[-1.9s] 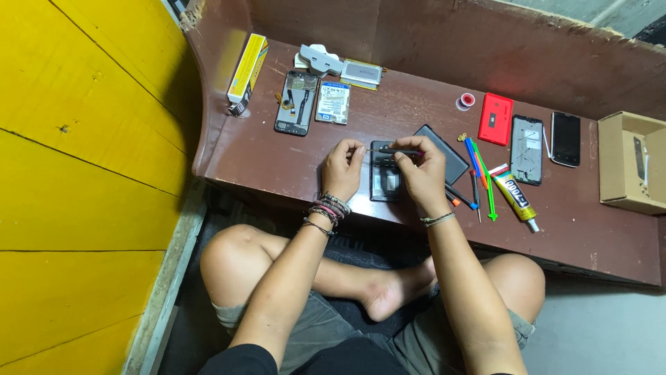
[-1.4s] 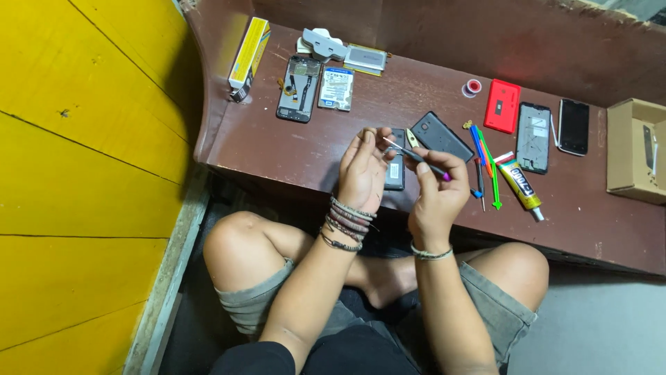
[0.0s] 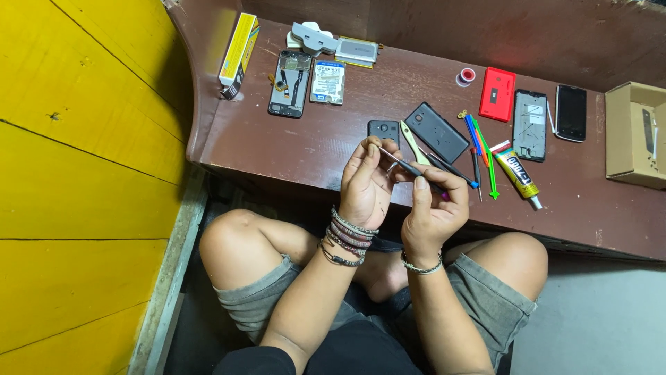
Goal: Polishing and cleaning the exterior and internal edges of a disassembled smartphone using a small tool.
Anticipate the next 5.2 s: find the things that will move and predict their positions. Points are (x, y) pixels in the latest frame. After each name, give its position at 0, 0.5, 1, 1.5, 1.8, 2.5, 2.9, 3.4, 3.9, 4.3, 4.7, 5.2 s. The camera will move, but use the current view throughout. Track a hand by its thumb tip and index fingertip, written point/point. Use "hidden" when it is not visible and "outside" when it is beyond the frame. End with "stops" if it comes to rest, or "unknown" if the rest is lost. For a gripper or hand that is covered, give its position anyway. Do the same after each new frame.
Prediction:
small black screwdriver with purple cap: (412, 170) (407, 171) (409, 169) (414, 172) (423, 164) (392, 122) (388, 119) (373, 119) (373, 118) (374, 118) (378, 114) (488, 135)
left hand: (372, 145)/(379, 144) (365, 146)/(372, 146) (367, 145)/(372, 148) (363, 147)/(374, 146) (361, 147)/(373, 136) (374, 166)/(374, 145) (374, 166)/(374, 144) (370, 166)/(372, 144) (368, 167)/(372, 145) (372, 167)/(375, 146) (374, 167)/(372, 148) (380, 149)/(379, 126)
right hand: (422, 174)/(429, 174) (415, 175)/(421, 173) (411, 170)/(421, 165) (414, 171)/(423, 166) (425, 161)/(434, 157) (390, 120)/(383, 107) (390, 120)/(383, 106) (371, 100)/(374, 86) (377, 107)/(373, 90) (375, 111)/(376, 102) (381, 109)/(381, 101) (488, 137)/(488, 128)

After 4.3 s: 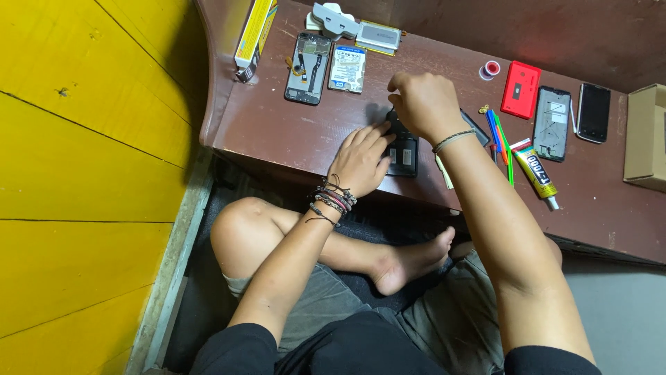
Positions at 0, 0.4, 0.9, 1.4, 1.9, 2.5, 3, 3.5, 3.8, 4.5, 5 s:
small black screwdriver with purple cap: (394, 106) (399, 103) (512, 130) (498, 145) (498, 151) (496, 154) (446, 157) (436, 162) (439, 162) (443, 165) (445, 166)
left hand: (390, 158)/(394, 136) (392, 157)/(390, 138) (399, 139)/(399, 116) (403, 144)/(401, 123) (402, 145)/(401, 125) (396, 137)/(397, 128) (404, 150)/(406, 142) (407, 150)/(414, 144) (409, 152)/(413, 147) (416, 158)/(417, 153) (413, 159)/(414, 156)
right hand: (396, 99)/(398, 90) (402, 97)/(403, 89) (512, 133)/(513, 123) (499, 154)/(497, 144) (498, 156)/(496, 147) (493, 156)/(491, 145) (454, 161)/(451, 154) (445, 164)/(440, 156) (448, 164)/(443, 156) (453, 166)/(450, 160) (457, 166)/(452, 160)

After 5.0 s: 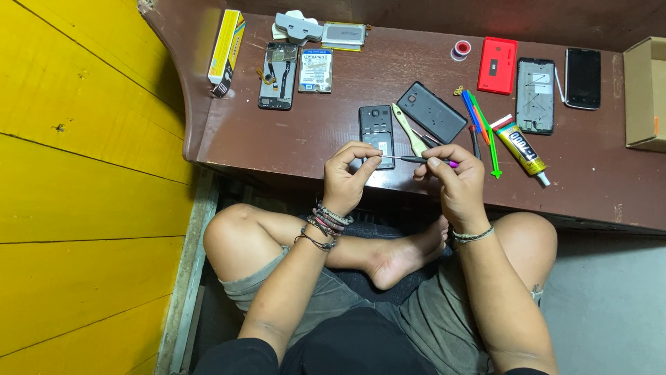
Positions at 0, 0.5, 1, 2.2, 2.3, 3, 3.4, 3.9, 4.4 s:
small black screwdriver with purple cap: (420, 159) (419, 159) (421, 155) (394, 116) (388, 118) (388, 109) (390, 108) (485, 130) (470, 132)
left hand: (380, 158)/(381, 154) (379, 155)/(381, 152) (383, 154)/(384, 149) (382, 159)/(379, 140) (382, 160)/(378, 141) (380, 159)/(378, 139) stops
right hand: (432, 159)/(428, 153) (420, 163)/(423, 152) (420, 156)/(426, 145) (402, 122)/(399, 116) (399, 119)/(395, 116) (396, 102)/(403, 97) (400, 106)/(407, 101) (478, 132)/(481, 121) (474, 135)/(473, 127)

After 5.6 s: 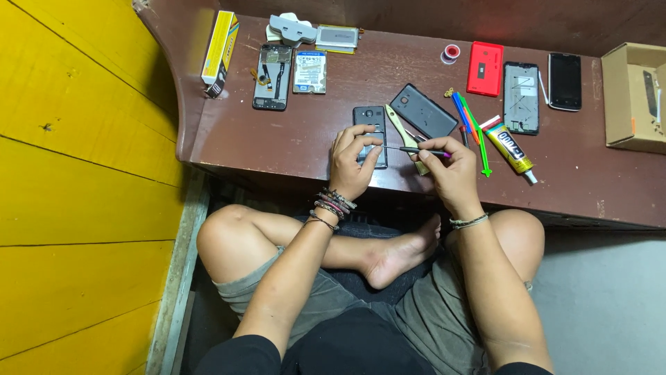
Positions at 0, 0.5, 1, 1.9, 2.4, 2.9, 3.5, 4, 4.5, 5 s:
small black screwdriver with purple cap: (418, 151) (420, 150) (419, 151) (415, 153) (418, 151) (416, 126) (402, 114) (378, 112) (386, 112) (433, 97)
left hand: (381, 146)/(382, 143) (382, 147)/(384, 146) (383, 147)/(383, 148) (379, 147)/(380, 146) (382, 151)/(384, 150) (386, 153)/(382, 134) (391, 158)/(384, 137) stops
right hand: (422, 151)/(421, 145) (422, 152)/(422, 144) (425, 149)/(423, 145) (420, 153)/(419, 148) (416, 155)/(423, 138) (420, 130)/(423, 117) (405, 120)/(405, 105) (386, 108)/(395, 106) (396, 105)/(405, 105) (441, 97)/(434, 89)

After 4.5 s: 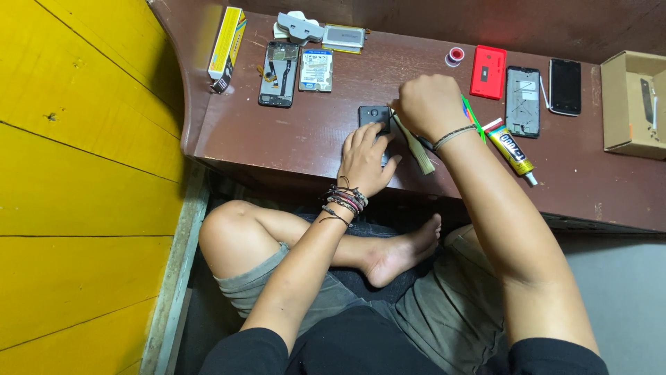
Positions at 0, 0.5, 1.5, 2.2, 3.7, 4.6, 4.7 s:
small black screwdriver with purple cap: (394, 110) (443, 96) (450, 123) (423, 145) (426, 147) (404, 126) (403, 124)
left hand: (398, 158)/(393, 136) (400, 159)/(394, 138) (400, 157)/(394, 140) (385, 144)/(387, 130) (388, 149)/(389, 138) (375, 160)/(375, 142) (374, 160)/(374, 141)
right hand: (405, 103)/(414, 104) (451, 97)/(444, 88) (452, 131)/(450, 123) (432, 147)/(425, 140) (429, 148)/(432, 137) (413, 129)/(410, 119) (412, 127)/(409, 118)

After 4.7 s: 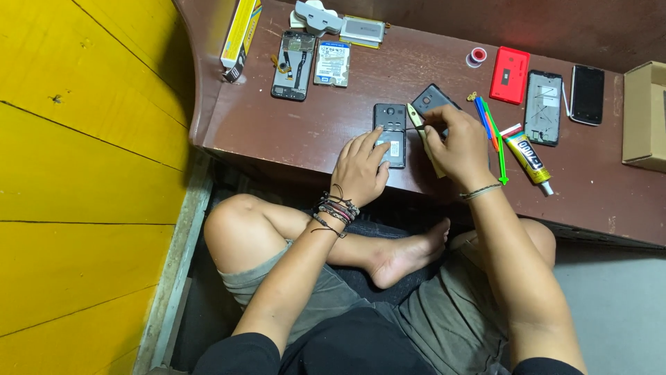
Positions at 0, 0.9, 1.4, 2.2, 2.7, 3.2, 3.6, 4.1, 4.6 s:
small black screwdriver with purple cap: (420, 127) (411, 120) (447, 110) (468, 122) (476, 134) (450, 145) stops
left hand: (387, 161)/(388, 143) (386, 162)/(388, 143) (387, 162)/(389, 144) (389, 163)/(390, 145) (402, 141)/(403, 125) (419, 139)/(423, 130) (418, 139)/(421, 136) (415, 137)/(418, 136) (388, 153)/(386, 129)
right hand: (430, 131)/(427, 121) (419, 117)/(423, 116) (454, 116)/(455, 109) (471, 132)/(468, 122) (478, 136)/(474, 126) (460, 146)/(455, 140) (459, 148)/(453, 141) (451, 153)/(450, 140) (449, 147)/(450, 137)

